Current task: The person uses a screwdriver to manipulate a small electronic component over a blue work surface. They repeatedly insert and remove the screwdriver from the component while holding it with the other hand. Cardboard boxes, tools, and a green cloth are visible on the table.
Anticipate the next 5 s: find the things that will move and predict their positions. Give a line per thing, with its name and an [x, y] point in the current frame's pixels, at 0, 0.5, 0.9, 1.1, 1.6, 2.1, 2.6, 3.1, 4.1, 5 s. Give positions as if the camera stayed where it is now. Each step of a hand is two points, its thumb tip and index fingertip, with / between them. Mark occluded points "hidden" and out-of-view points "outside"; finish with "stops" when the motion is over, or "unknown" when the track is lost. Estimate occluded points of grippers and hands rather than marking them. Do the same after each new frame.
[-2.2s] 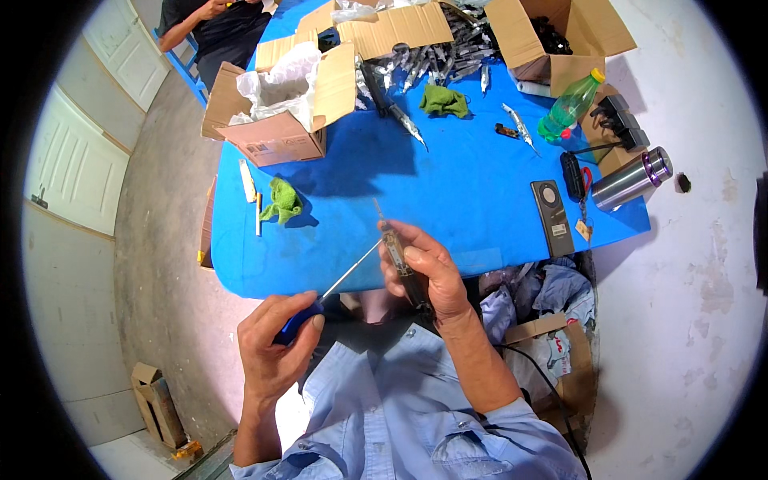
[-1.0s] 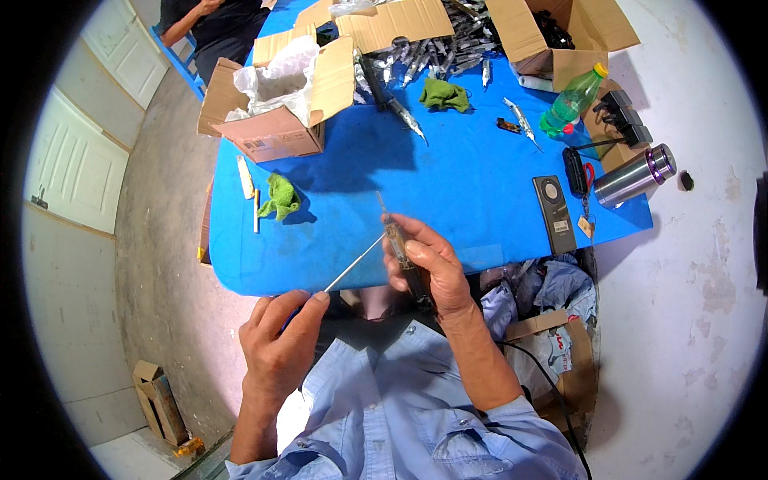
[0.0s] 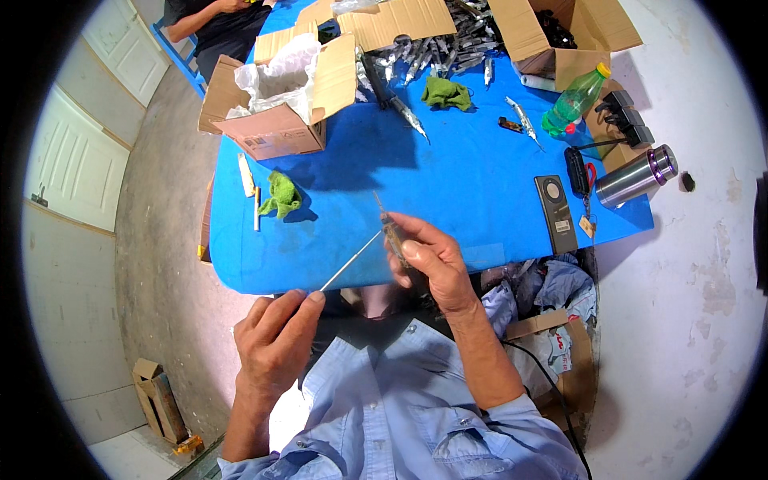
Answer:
blue-handled screwdriver: [323, 289] [323, 290] [328, 289] [328, 290] [327, 289] [327, 286] [326, 285] [329, 281] [328, 281] [338, 274]
left hand: [311, 311]/[314, 299] [315, 314]/[315, 296] [317, 311]/[319, 292] [322, 311]/[321, 291] [321, 293]/[323, 289] [321, 303]/[318, 295] [314, 283]/[314, 288] [323, 300]/[321, 287] [320, 299]/[317, 281] [316, 303]/[330, 275]

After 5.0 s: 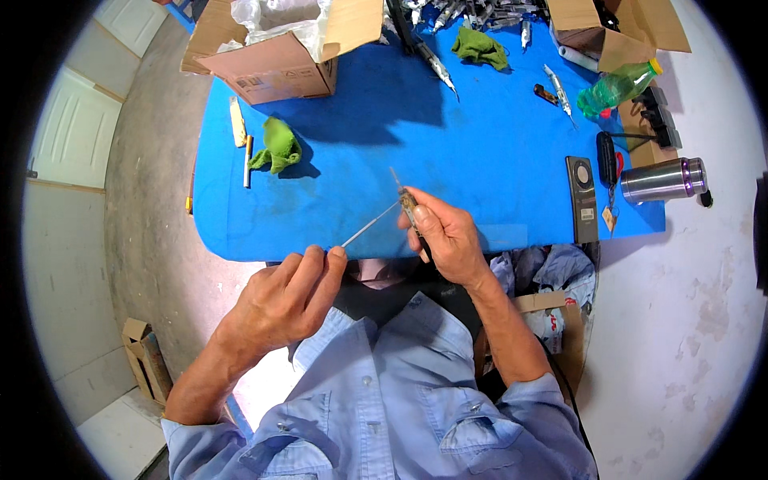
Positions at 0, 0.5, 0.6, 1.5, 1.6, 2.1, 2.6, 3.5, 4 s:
blue-handled screwdriver: [343, 246] [329, 247] [328, 247] [331, 252] [328, 252] [323, 248] [330, 246] [322, 247] [321, 256]
left hand: [316, 278]/[335, 248] [323, 252]/[323, 242] [318, 246]/[322, 248] [326, 271]/[321, 257] [325, 263]/[315, 250] [324, 260]/[312, 251] [320, 268]/[317, 252] [313, 264]/[311, 255] [312, 244]/[311, 250]
right hand: [418, 211]/[402, 190] [412, 217]/[400, 196] [411, 218]/[399, 196] [410, 218]/[399, 197] [410, 219]/[399, 196] [408, 218]/[397, 196] [408, 220]/[398, 197] [407, 219]/[396, 195] [403, 225]/[394, 201]

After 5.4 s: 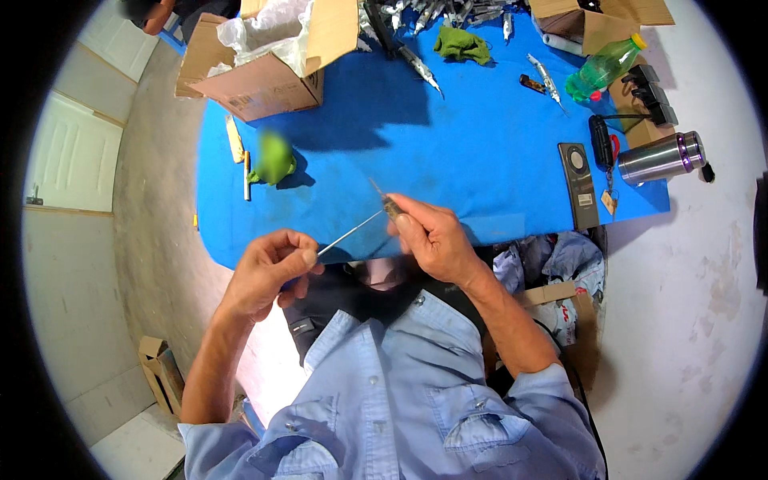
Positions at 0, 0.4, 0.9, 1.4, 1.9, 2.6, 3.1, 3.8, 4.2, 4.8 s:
blue-handled screwdriver: [319, 253] [325, 270] [355, 332] [353, 355] [328, 353] [343, 347] [325, 351] [338, 355] [333, 352] [339, 348]
clear and black voltage tester pen: [392, 210] [409, 211] [430, 276] [436, 282] [434, 292] [432, 283] [425, 295] [431, 281] [431, 287] [436, 285]
left hand: [316, 255]/[314, 249] [311, 297]/[312, 276] [341, 354]/[346, 342] [323, 376]/[347, 371] [304, 354]/[315, 347] [328, 366]/[337, 362] [309, 353]/[315, 351] [331, 369]/[330, 370] [324, 362]/[318, 349] [327, 352]/[328, 340]
right hand: [400, 220]/[389, 197] [417, 225]/[401, 195] [438, 287]/[420, 251] [443, 301]/[427, 256] [440, 315]/[430, 266] [438, 302]/[426, 263] [430, 318]/[422, 280] [440, 302]/[420, 264] [435, 306]/[425, 267] [441, 305]/[429, 265]

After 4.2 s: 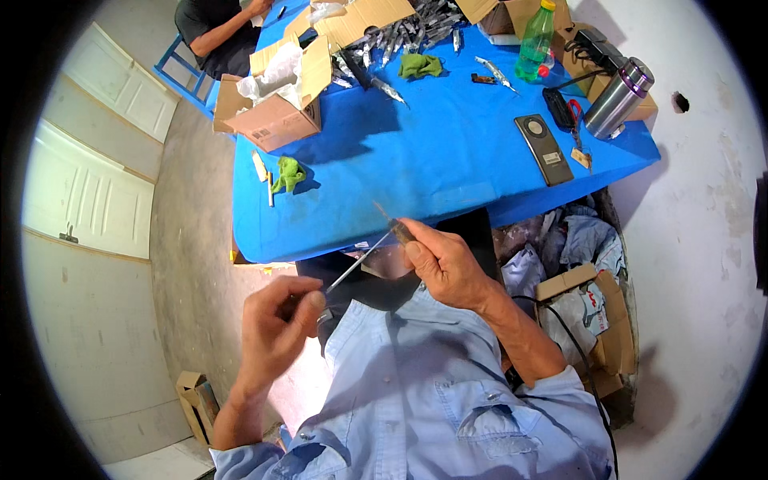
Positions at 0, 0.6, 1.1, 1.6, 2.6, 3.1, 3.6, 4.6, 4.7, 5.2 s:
blue-handled screwdriver: [328, 290] [333, 289] [324, 285] [328, 281] [329, 281] [329, 281] [330, 273] [319, 181] [320, 178] [328, 147]
clear and black voltage tester pen: [403, 234] [407, 231] [406, 224] [402, 224] [399, 226] [398, 228] [399, 224] [370, 136] [368, 133] [359, 111]
left hand: [319, 298]/[316, 288] [321, 288]/[326, 285] [322, 301]/[318, 283] [322, 299]/[316, 281] [322, 298]/[317, 280] [324, 299]/[319, 282] [321, 292]/[323, 274] [320, 201]/[313, 184] [319, 199]/[313, 182] [327, 163]/[325, 150]
right hand: [408, 246]/[398, 221] [412, 244]/[400, 218] [412, 238]/[396, 215] [407, 238]/[394, 214] [403, 239]/[391, 216] [403, 242]/[393, 217] [403, 237]/[393, 212] [374, 141]/[363, 138] [372, 139]/[362, 135] [365, 113]/[356, 118]

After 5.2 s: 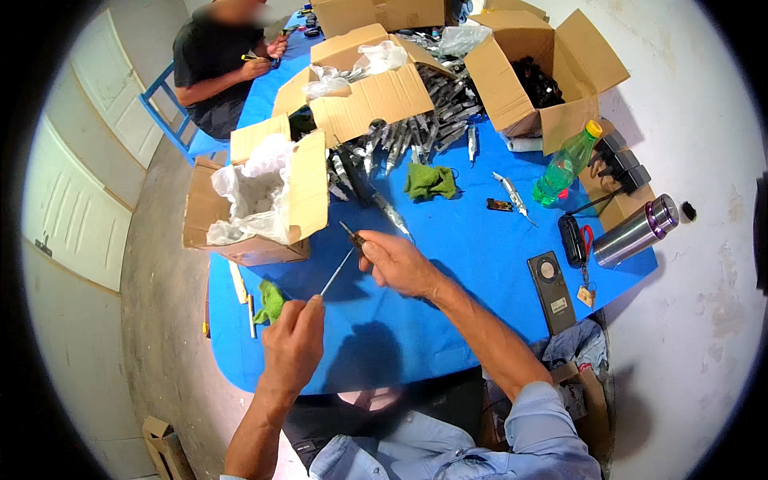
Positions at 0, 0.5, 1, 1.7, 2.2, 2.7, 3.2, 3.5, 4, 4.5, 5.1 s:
blue-handled screwdriver: [322, 294] [322, 303] [327, 300] [327, 310] [309, 366] [307, 411] stops
clear and black voltage tester pen: [358, 241] [362, 248] [369, 249] [370, 255] [338, 299] [331, 356] [331, 360] [328, 358] stops
left hand: [319, 313]/[318, 299] [321, 306]/[316, 301] [327, 314]/[321, 303] [330, 319]/[320, 310] [303, 370]/[303, 366] [310, 421]/[302, 413] [303, 417]/[310, 415] [304, 415]/[305, 410] [304, 419]/[304, 412] [309, 421]/[303, 412] [295, 409]/[307, 409]
right hand: [365, 248]/[353, 247] [368, 252]/[359, 255] [375, 254]/[363, 251] [374, 257]/[364, 251] [347, 307]/[335, 299] [335, 359]/[330, 354] stops

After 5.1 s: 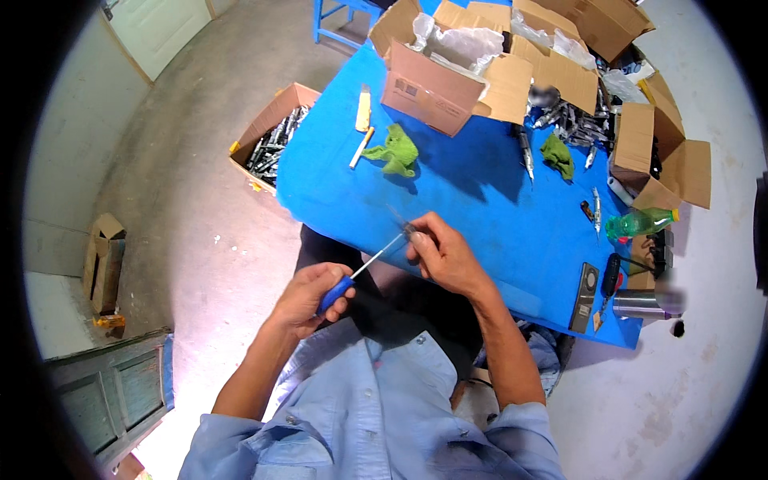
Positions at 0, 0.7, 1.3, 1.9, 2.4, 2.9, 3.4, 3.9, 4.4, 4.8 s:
left hand: [340, 266]/[348, 273] [348, 282]/[346, 269] [354, 287]/[349, 274] [341, 273]/[346, 271] [346, 281]/[344, 272] [344, 276]/[344, 271] [341, 279]/[342, 269] [343, 278]/[342, 271] [339, 274]/[342, 271] [345, 282]/[342, 274]

